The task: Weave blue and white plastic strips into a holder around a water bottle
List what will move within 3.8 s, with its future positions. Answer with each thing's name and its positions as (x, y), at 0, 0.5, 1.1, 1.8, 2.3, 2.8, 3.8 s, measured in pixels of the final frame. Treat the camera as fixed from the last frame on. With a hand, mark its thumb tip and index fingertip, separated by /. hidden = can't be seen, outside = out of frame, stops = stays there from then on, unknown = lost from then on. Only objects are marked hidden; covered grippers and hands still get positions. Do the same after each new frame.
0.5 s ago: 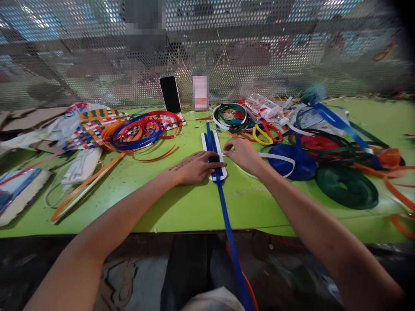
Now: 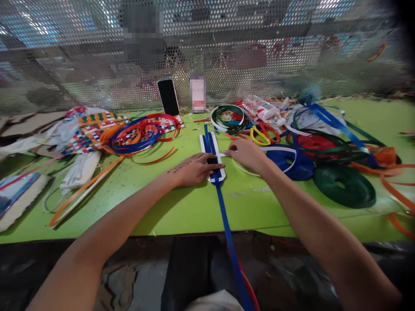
long white plastic strip: (285, 168) (279, 169) (278, 168) (278, 171) (270, 154) (286, 150) (266, 140)
right hand: (224, 152)/(229, 155) (226, 152)/(226, 153) (227, 148)/(225, 151) (229, 149)/(221, 152) (250, 186)/(248, 178) (310, 121)/(312, 122) (223, 147)/(227, 150)

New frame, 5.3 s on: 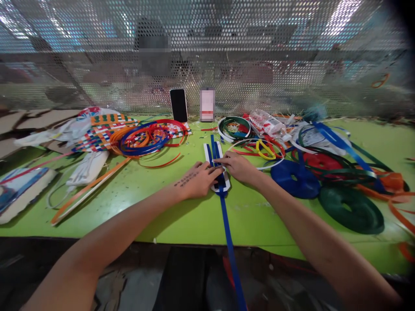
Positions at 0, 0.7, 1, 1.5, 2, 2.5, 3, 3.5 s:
long white plastic strip: (276, 162) (276, 166) (276, 165) (276, 167) (275, 165) (275, 165) (272, 162) (266, 162)
left hand: (216, 181)/(224, 171) (217, 180)/(212, 168) stops
right hand: (227, 165)/(214, 161) (223, 164)/(214, 160) (223, 163)/(214, 160) (223, 165)/(214, 159) (223, 161)/(217, 158) (225, 162)/(227, 159) (227, 159)/(231, 158) (268, 153)/(276, 157)

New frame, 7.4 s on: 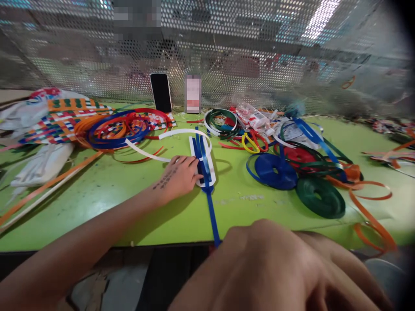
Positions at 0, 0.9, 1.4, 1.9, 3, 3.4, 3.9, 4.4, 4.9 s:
long white plastic strip: (203, 157) (205, 157) (206, 160) (204, 162) (206, 170) (206, 170) (206, 173) (207, 176) (207, 177)
left hand: (201, 174)/(200, 162) (199, 174)/(199, 161) (200, 173)/(199, 161) (200, 174)/(196, 164) (201, 181)/(200, 173) (201, 179)/(199, 174) (201, 180)/(197, 173) (202, 182)/(199, 176) (203, 182)/(199, 178)

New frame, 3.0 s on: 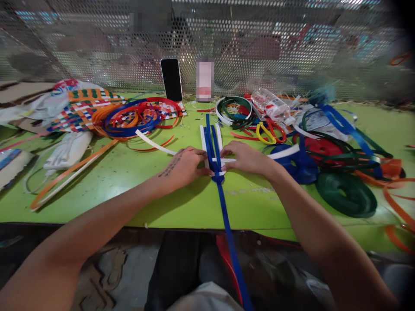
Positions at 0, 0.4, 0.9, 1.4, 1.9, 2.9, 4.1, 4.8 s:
long white plastic strip: (217, 160) (216, 160) (216, 163) (217, 166) stops
left hand: (211, 171)/(210, 163) (211, 169)/(209, 164) (211, 170)/(207, 163) (212, 172)/(209, 166) (213, 173)/(209, 168) (212, 175)/(210, 171) (217, 184)/(216, 179) (216, 182)/(216, 180)
right hand: (222, 168)/(221, 159) (222, 170)/(221, 159) (222, 172)/(222, 162) (222, 173)/(222, 165) (222, 175)/(222, 167) (222, 175)/(223, 170) (221, 183)/(222, 181) (223, 181)/(222, 180)

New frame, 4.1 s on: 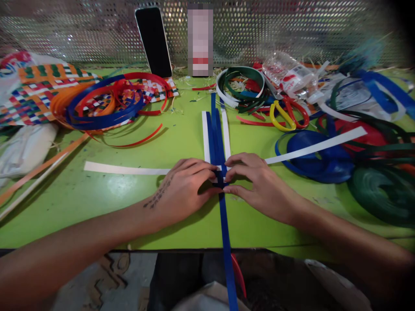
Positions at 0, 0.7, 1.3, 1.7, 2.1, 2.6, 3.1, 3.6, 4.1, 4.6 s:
left hand: (219, 188)/(218, 181) (218, 186)/(219, 182) (218, 179)/(216, 177) (215, 179)/(212, 166) (215, 179)/(211, 168) (214, 179)/(210, 171) (214, 180)/(210, 175) (212, 178)/(209, 175) (217, 187)/(214, 178) (218, 187)/(216, 180)
right hand: (224, 186)/(226, 183) (226, 184)/(225, 182) (227, 175)/(226, 168) (226, 175)/(226, 169) (225, 175)/(226, 170) (225, 181)/(228, 172) (225, 179)/(229, 176) (226, 178)/(228, 176) (224, 183)/(226, 180) (226, 185)/(223, 180)

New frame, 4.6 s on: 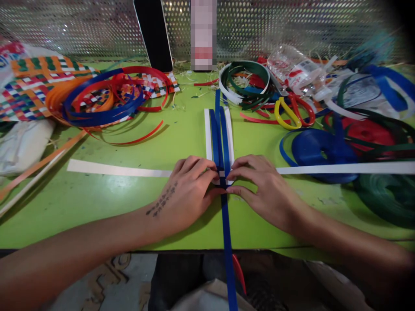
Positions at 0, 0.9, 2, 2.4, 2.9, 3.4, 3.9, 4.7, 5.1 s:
left hand: (221, 187)/(219, 180) (220, 188)/(216, 181) (219, 186)/(219, 173) (221, 188)/(223, 173) (220, 187)/(217, 167) (219, 186)/(219, 172) (219, 186)/(222, 171) (221, 188)/(218, 184) (218, 187)/(223, 177)
right hand: (228, 184)/(226, 180) (232, 178)/(233, 175) (232, 178)/(235, 178) (230, 180)/(233, 178) (229, 180)/(230, 173) (228, 180)/(231, 175) stops

